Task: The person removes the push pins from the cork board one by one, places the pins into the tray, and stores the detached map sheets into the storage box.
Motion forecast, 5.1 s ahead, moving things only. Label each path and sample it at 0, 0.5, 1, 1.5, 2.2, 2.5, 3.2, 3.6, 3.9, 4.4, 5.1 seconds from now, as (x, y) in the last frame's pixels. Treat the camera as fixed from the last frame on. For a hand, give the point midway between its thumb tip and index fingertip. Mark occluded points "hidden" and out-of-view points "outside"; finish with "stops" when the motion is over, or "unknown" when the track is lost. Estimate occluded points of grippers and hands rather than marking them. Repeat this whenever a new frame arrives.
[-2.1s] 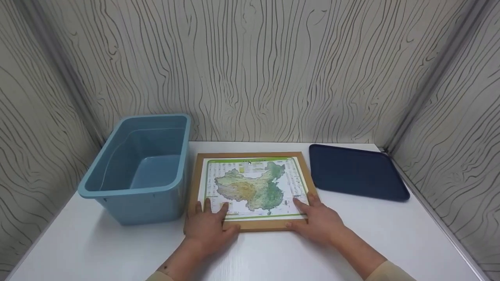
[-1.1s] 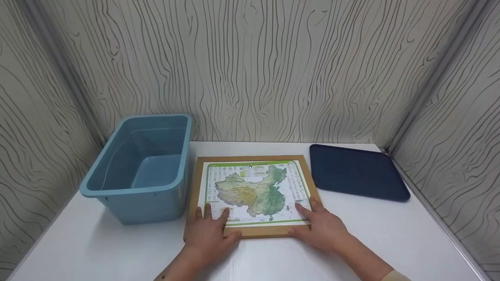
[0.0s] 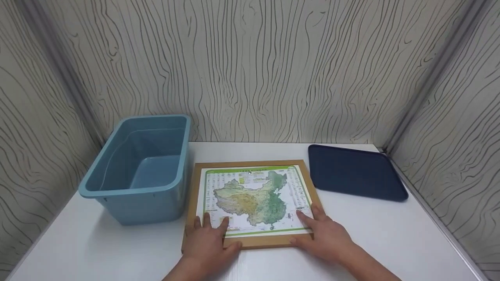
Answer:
left hand: (241, 237) (241, 237) (241, 236) (241, 237) (238, 230) (250, 208) (254, 203) (253, 203) unknown
right hand: (300, 231) (300, 231) (300, 232) (299, 232) (299, 231) (299, 232) (299, 231) (299, 231) (299, 231) (299, 229) (287, 190)

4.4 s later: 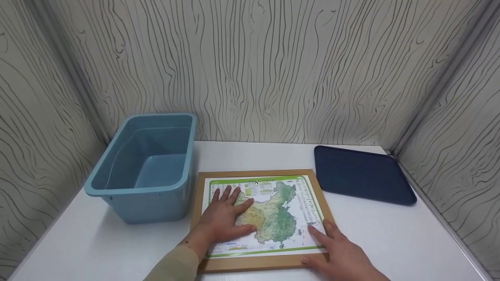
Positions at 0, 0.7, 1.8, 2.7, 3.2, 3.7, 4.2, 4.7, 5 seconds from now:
right hand: (310, 247) (298, 205) (273, 174) (262, 184) (261, 189) stops

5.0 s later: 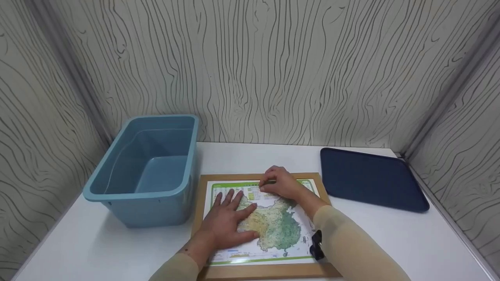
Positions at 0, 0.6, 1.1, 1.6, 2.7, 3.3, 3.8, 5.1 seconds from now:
right hand: (266, 194) (267, 195) (267, 191) (267, 187) (290, 180) (309, 175) (326, 173) (351, 182)

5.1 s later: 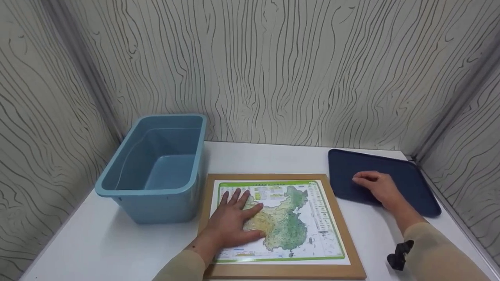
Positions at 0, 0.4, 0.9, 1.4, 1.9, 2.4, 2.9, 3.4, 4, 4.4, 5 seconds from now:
right hand: (359, 185) (358, 186) (358, 186) (359, 184) (360, 177) (340, 181) (324, 185) (318, 189) (316, 193) stops

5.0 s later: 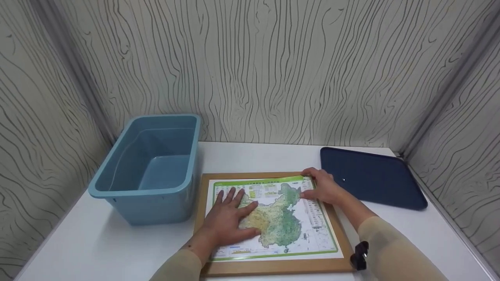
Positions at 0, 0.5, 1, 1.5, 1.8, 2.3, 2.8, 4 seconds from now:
right hand: (306, 190) (308, 188) (313, 189) (317, 193) (319, 196) (321, 203) (322, 212) (327, 216)

